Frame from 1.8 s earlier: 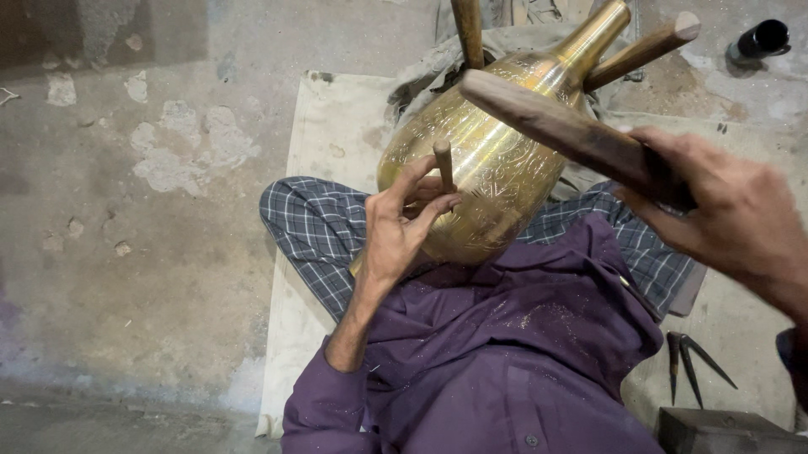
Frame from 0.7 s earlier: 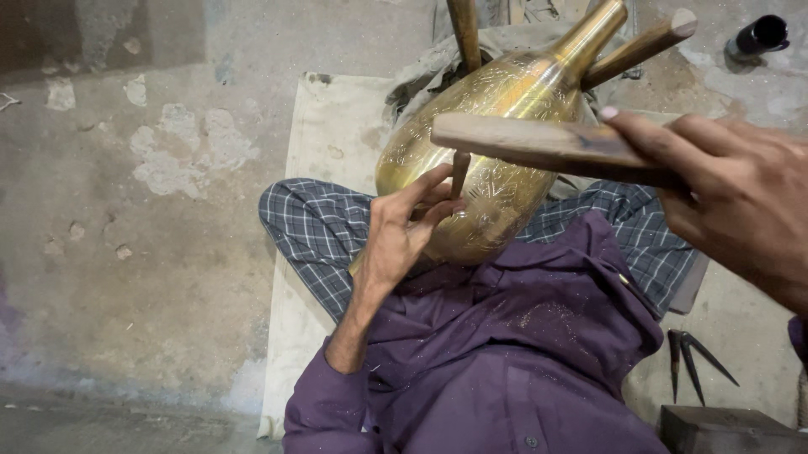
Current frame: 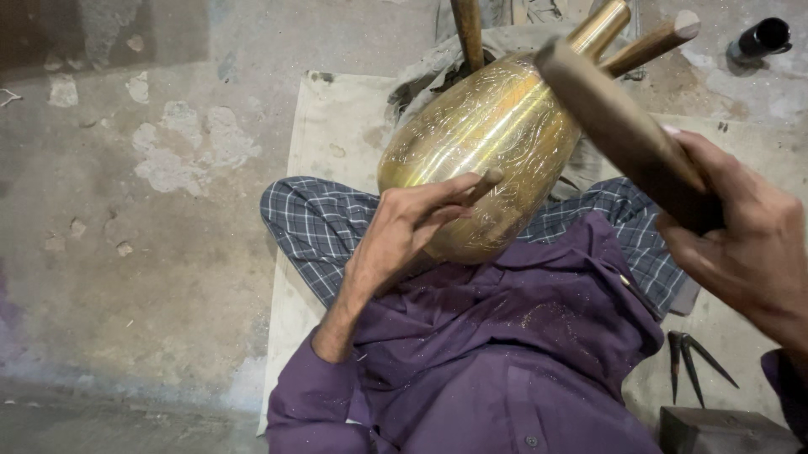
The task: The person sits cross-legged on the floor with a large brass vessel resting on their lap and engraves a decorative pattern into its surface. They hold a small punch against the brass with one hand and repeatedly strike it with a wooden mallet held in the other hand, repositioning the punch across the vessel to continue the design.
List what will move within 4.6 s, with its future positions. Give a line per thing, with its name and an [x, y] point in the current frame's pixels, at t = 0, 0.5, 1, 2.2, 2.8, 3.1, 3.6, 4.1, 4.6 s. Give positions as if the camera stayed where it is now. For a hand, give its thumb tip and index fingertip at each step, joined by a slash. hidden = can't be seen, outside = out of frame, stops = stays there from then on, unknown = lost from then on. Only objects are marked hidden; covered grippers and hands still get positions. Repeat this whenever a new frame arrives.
wooden mallet stick: [629, 136] [619, 207] [682, 252] [609, 225] [583, 173] [547, 139] [527, 125] [465, 175] [539, 99]
small engraving punch: [480, 190] [503, 202] [511, 219] [502, 211] [472, 186] [441, 188] [421, 195] [437, 186] [453, 176]
left hand: [461, 214]/[479, 177] [464, 223]/[499, 191] [474, 224]/[511, 205] [467, 226]/[502, 203] [454, 209]/[470, 176] [449, 208]/[439, 173] [443, 203]/[409, 173] [442, 207]/[415, 190] [458, 202]/[444, 162]
right hand: [668, 217]/[684, 138] [635, 228]/[658, 198] [631, 245]/[652, 221] [644, 244]/[659, 213] [651, 207]/[627, 159] [656, 156]/[596, 117] [637, 161]/[577, 105] [590, 165]/[505, 149] [650, 145]/[598, 70]

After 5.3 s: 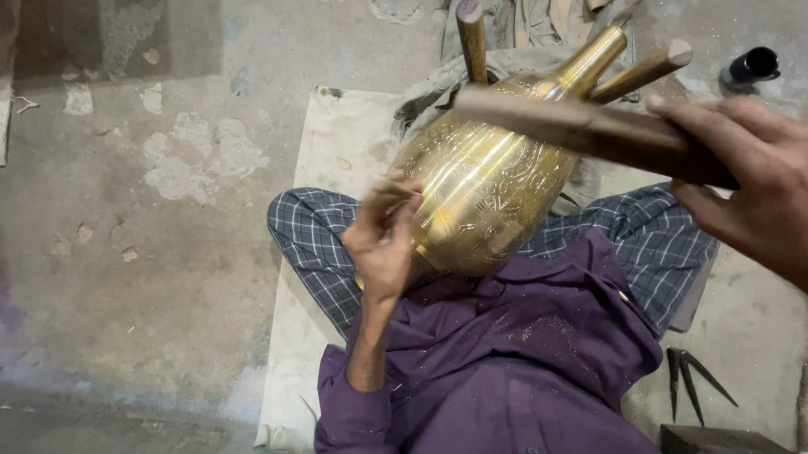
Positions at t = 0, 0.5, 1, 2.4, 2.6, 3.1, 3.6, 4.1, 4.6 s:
wooden mallet stick: [593, 132] [621, 139] [601, 147] [543, 75] [541, 84] [541, 94] [538, 108] [537, 104] [539, 100]
small engraving punch: [401, 188] [392, 177] [419, 161] [443, 164] stops
left hand: [416, 198]/[403, 173] [412, 194]/[377, 162] [438, 183]/[404, 145] [453, 185]/[438, 151] [457, 187]/[441, 151] stops
right hand: [685, 180]/[665, 101] [655, 197]/[672, 124] [662, 191]/[641, 131] [641, 115]/[602, 47] [644, 111]/[595, 51] [630, 132]/[583, 72] [638, 126]/[585, 80] [636, 121]/[584, 75] [641, 121]/[597, 67]

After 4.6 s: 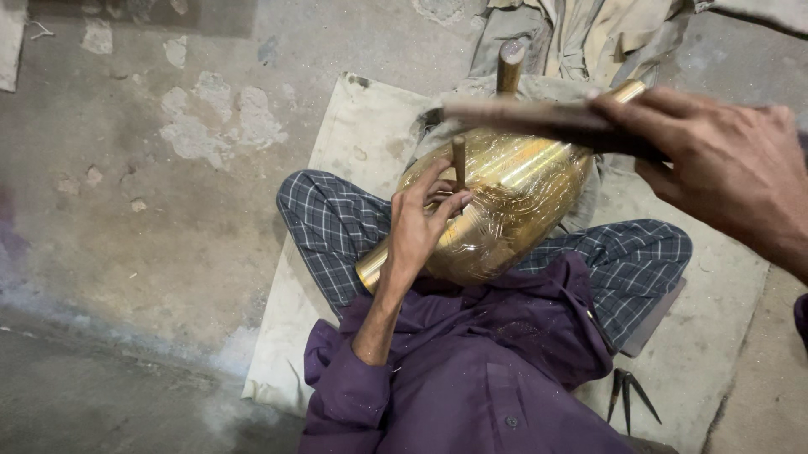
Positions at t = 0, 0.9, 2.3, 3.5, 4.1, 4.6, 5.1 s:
wooden mallet stick: [555, 125] [559, 135] [572, 107] [555, 156] [555, 159] [550, 172] [566, 159]
small engraving punch: [460, 166] [463, 170] [467, 181] [463, 193] [460, 194] [465, 199] [466, 206]
left hand: [466, 195]/[451, 159] [469, 198]/[454, 164] [467, 210]/[459, 174] [456, 220]/[456, 184] [457, 218]/[454, 185] [460, 224]/[459, 192] [459, 229]/[458, 195]
right hand: [643, 166]/[616, 107] [651, 169]/[612, 111] [650, 170]/[636, 100] [640, 190]/[605, 136] [638, 205]/[607, 144] [633, 197]/[596, 151] [649, 219]/[626, 142]

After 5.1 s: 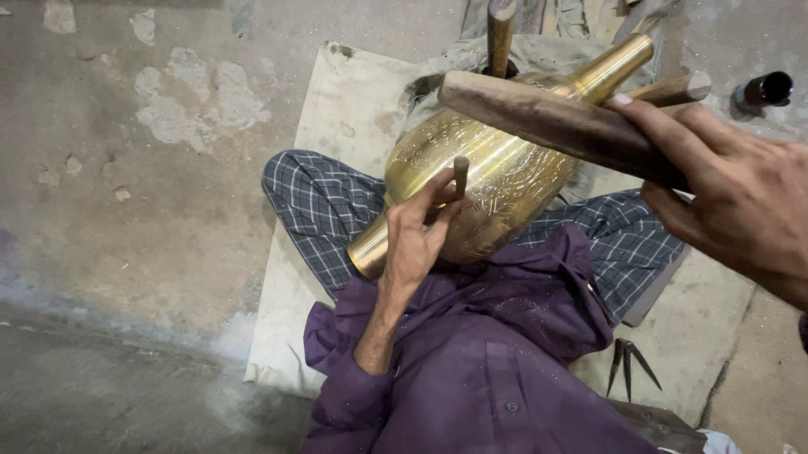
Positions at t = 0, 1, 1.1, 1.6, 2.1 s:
wooden mallet stick: [564, 126] [615, 119] [581, 150] [567, 166] [596, 147]
small engraving punch: [461, 180] [467, 186] [467, 186] [474, 192] [439, 151]
left hand: [454, 205]/[452, 170] [458, 209]/[461, 173] [458, 209]/[460, 175] [461, 216]/[465, 186] [452, 175]/[432, 140]
right hand: [651, 187]/[628, 104] [649, 187]/[655, 108] [666, 199]/[644, 128] [656, 200]/[631, 148] [668, 193]/[644, 129]

